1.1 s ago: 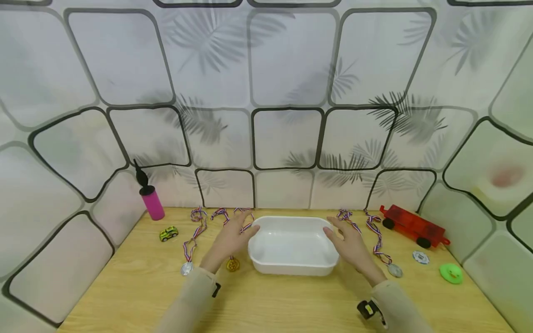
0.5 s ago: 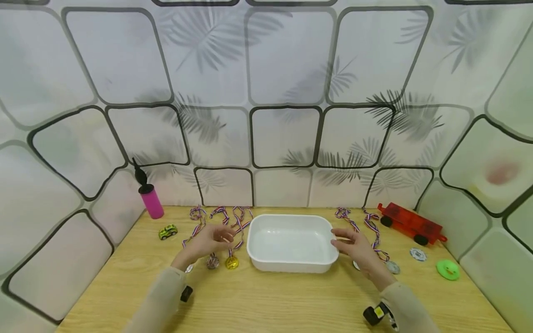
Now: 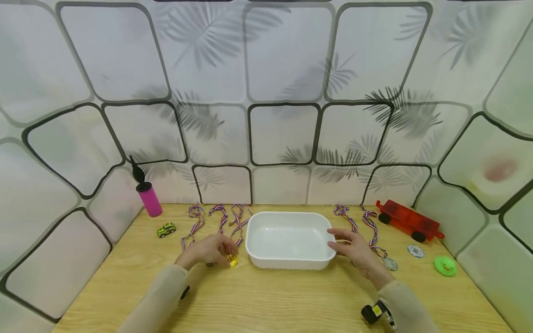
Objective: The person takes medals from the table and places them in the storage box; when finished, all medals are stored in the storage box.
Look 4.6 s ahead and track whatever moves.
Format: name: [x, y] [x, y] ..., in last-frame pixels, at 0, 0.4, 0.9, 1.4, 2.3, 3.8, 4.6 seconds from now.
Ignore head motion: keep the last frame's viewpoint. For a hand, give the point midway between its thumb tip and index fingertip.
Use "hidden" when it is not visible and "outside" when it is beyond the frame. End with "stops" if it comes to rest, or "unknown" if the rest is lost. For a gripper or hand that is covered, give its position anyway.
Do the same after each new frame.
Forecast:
gold medal with striped ribbon: [232, 260] [233, 260] [235, 247] [236, 218] [239, 183] [260, 149] [279, 197]
left hand: [234, 258] [234, 261] [237, 245] [237, 213] [238, 177] [259, 142] [281, 189]

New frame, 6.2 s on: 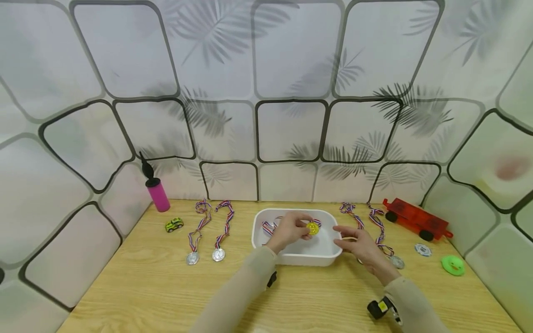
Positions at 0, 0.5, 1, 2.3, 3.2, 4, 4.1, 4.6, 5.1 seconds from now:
gold medal with striped ribbon: [312, 228] [317, 231] [318, 239] [323, 242] stops
left hand: [311, 226] [315, 229] [316, 238] [302, 225] [249, 221] [223, 241] [221, 245] [221, 254] [221, 255]

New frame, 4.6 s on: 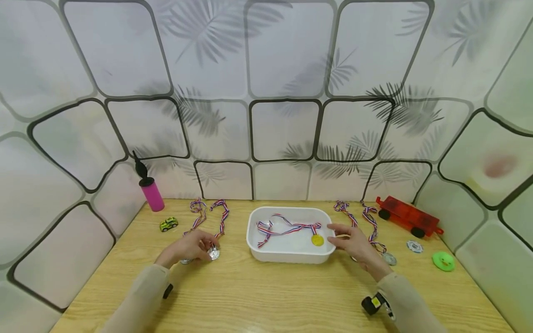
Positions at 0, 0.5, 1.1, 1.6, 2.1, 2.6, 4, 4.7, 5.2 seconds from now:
silver medal with striped ribbon: [213, 253] [214, 254] [220, 238] [224, 224] [225, 201] [230, 183] [261, 202] [283, 219] [294, 227]
left hand: [216, 253] [216, 255] [225, 232] [229, 216] [229, 195] [232, 174] [265, 194] [287, 212] [295, 222]

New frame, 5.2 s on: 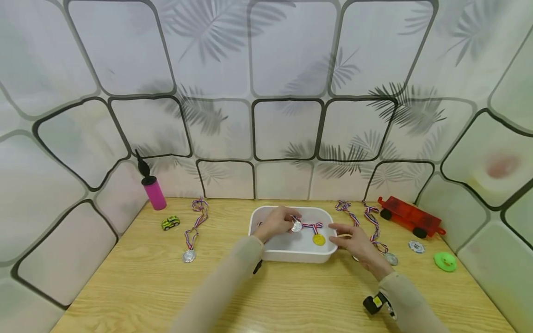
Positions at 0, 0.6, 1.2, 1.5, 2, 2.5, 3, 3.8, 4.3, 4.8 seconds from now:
silver medal with striped ribbon: [296, 227] [303, 238] stops
left hand: [296, 222] [301, 232] [303, 234] [303, 234] [299, 230] [283, 225] [255, 219] [226, 222] [201, 226] [191, 244]

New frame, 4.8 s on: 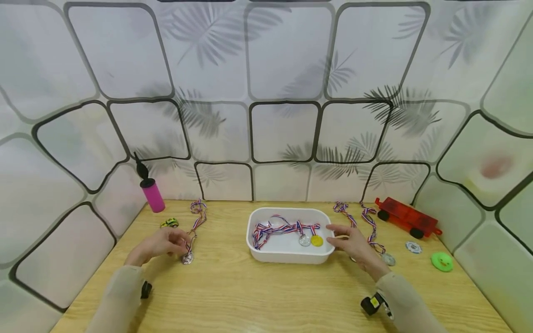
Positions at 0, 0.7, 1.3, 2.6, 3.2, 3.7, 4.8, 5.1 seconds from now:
silver medal with striped ribbon: [187, 258] [186, 258] [187, 251] [208, 208] [213, 189] [222, 176] [247, 164] [254, 172]
left hand: [190, 246] [190, 259] [192, 253] [211, 202] [216, 182] [224, 170] [248, 158] [255, 166]

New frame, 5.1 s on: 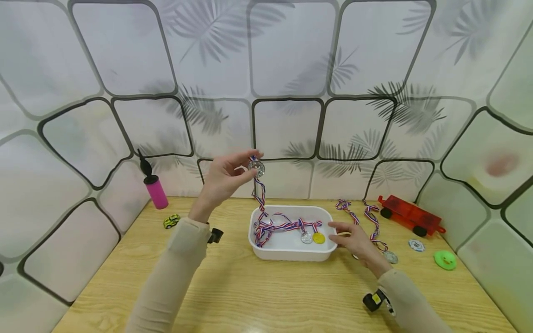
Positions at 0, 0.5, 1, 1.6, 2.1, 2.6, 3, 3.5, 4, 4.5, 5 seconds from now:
silver medal with striped ribbon: [257, 169] [259, 182] [275, 194] [285, 210] [292, 224] [291, 236] stops
left hand: [258, 163] [262, 176] [277, 189] [289, 207] [295, 220] [293, 233] [293, 235] [297, 237] [286, 224] [266, 220] [254, 226]
right hand: [329, 230] [328, 230] [328, 230] [328, 230] [329, 230] [328, 230] [329, 230] [328, 230] [329, 230] [337, 229] [356, 236]

